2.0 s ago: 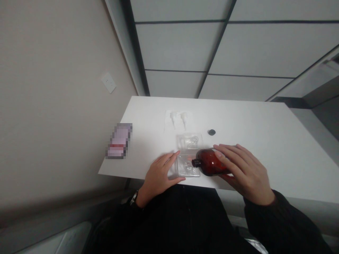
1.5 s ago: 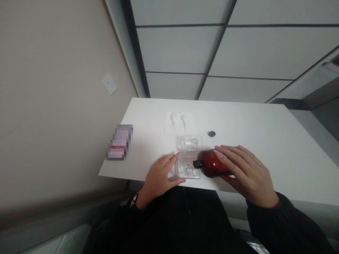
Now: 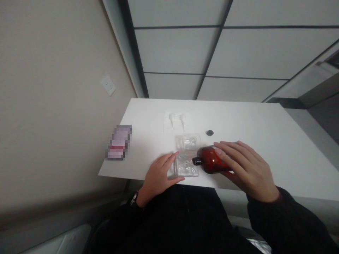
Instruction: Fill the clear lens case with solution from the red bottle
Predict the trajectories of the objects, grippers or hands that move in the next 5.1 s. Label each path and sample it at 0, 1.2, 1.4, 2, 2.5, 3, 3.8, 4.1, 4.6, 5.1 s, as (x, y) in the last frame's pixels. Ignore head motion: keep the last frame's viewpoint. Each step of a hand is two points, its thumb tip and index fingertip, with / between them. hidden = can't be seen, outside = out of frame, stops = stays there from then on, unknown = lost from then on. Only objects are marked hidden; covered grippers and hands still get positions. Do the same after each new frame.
red bottle: (215, 160) (218, 158) (218, 158) (219, 158) (219, 157) (220, 157) (221, 156) (221, 156) (222, 158) (233, 161)
clear square container: (187, 166) (186, 166) (186, 166) (186, 166) (186, 166) (186, 166) (186, 166) (186, 166) (185, 165) (169, 157)
left hand: (185, 179)/(179, 153) (184, 178)/(178, 153) (184, 178)/(178, 153) (183, 178)/(178, 153) (183, 178)/(178, 153) (183, 178)/(178, 152) (183, 178)/(179, 153) (183, 177)/(178, 153) (181, 177)/(177, 154) (165, 166)/(164, 147)
right hand: (222, 159)/(213, 149) (224, 157)/(215, 150) (226, 156)/(216, 149) (227, 155)/(215, 148) (228, 155)/(215, 148) (229, 154)/(216, 147) (231, 152)/(217, 149) (229, 153)/(215, 148) (214, 164)/(226, 143) (221, 168)/(242, 151)

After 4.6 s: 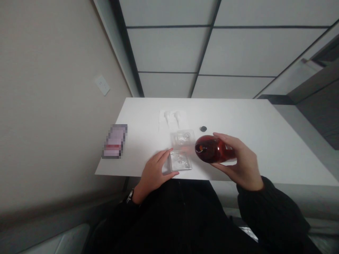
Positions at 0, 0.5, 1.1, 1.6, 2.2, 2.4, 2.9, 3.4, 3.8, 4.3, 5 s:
red bottle: (213, 150) (225, 153) (230, 154) (230, 154) (223, 148) (220, 147) (219, 145) stops
clear square container: (181, 160) (165, 153) (168, 140) (172, 138) (176, 152) stops
clear square container: (183, 138) (183, 138) (183, 138) (187, 139) (193, 152) stops
left hand: (177, 172)/(173, 150) (161, 162)/(160, 144) (165, 149)/(159, 126) (181, 147)/(179, 117) (184, 162)/(182, 129) stops
right hand: (207, 157)/(216, 136) (214, 160)/(232, 144) (215, 161)/(236, 148) (216, 160)/(237, 148) (220, 152)/(228, 136) (220, 149)/(220, 135) (222, 147)/(217, 134) (223, 146)/(216, 134) (223, 145)/(215, 134) (226, 144)/(214, 136) (227, 143)/(215, 136)

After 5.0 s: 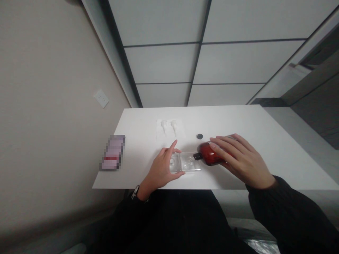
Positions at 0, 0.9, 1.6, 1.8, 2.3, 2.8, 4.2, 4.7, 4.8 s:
red bottle: (214, 152) (216, 151) (217, 150) (217, 150) (218, 150) (218, 149) (220, 147) stops
right hand: (221, 151)/(209, 146) (223, 150)/(208, 144) (223, 150)/(208, 144) (223, 150)/(209, 144) (223, 149)/(210, 145) (225, 149)/(209, 144) (231, 146)/(208, 143) stops

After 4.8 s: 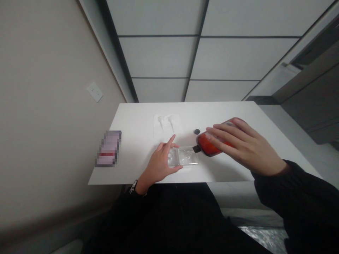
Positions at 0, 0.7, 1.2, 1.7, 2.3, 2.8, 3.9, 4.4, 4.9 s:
red bottle: (218, 139) (215, 141) (211, 146) (210, 136) (193, 133) (206, 136) (209, 134) stops
left hand: (180, 166)/(176, 134) (181, 166)/(177, 134) (185, 176)/(171, 133) (169, 168)/(160, 141) (169, 169)/(163, 144) (169, 167)/(164, 149) stops
right hand: (227, 140)/(203, 138) (221, 141)/(200, 140) (214, 146)/(202, 136) (205, 145)/(210, 125) (194, 138)/(188, 123) (206, 140)/(198, 131) (211, 137)/(198, 135) (214, 137)/(198, 138) (214, 139)/(195, 142)

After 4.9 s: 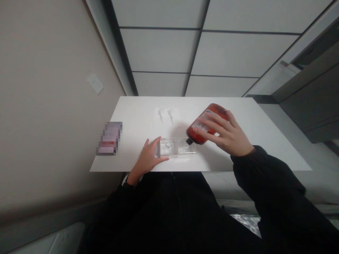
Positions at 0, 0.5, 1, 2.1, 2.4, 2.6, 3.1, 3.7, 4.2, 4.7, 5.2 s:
red bottle: (207, 123) (207, 123) (206, 123) (181, 123) (180, 122) (180, 122) (180, 124) (178, 124) (177, 124) (178, 124) (184, 121)
right hand: (211, 130)/(192, 131) (211, 132)/(189, 132) (210, 129)/(191, 128) (185, 125)/(169, 127) (186, 127)/(167, 129) (187, 127)/(165, 132) (186, 130)/(160, 139) (184, 130)/(160, 139) (183, 131)/(159, 141) (182, 133)/(158, 142) (188, 127)/(169, 125)

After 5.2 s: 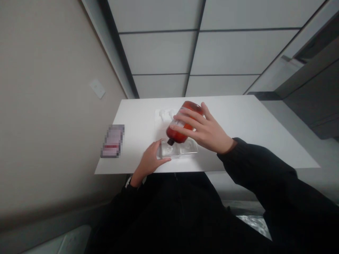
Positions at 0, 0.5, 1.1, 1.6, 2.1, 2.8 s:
red bottle: (184, 123) (219, 133) (208, 131) stops
left hand: (170, 158)/(165, 141) (165, 160)/(164, 142) (166, 157)/(162, 138) (165, 154)/(165, 150) (166, 155)/(163, 142) (165, 157)/(161, 140)
right hand: (189, 129)/(170, 127) (211, 138)/(221, 126) (209, 150)/(214, 144) (200, 159)/(199, 153) (193, 153)/(191, 142) (182, 150)/(181, 142)

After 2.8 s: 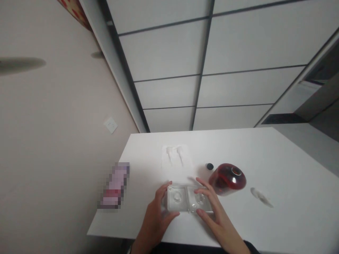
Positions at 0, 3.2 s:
right hand: (196, 207)/(194, 194) (197, 202)/(201, 175)

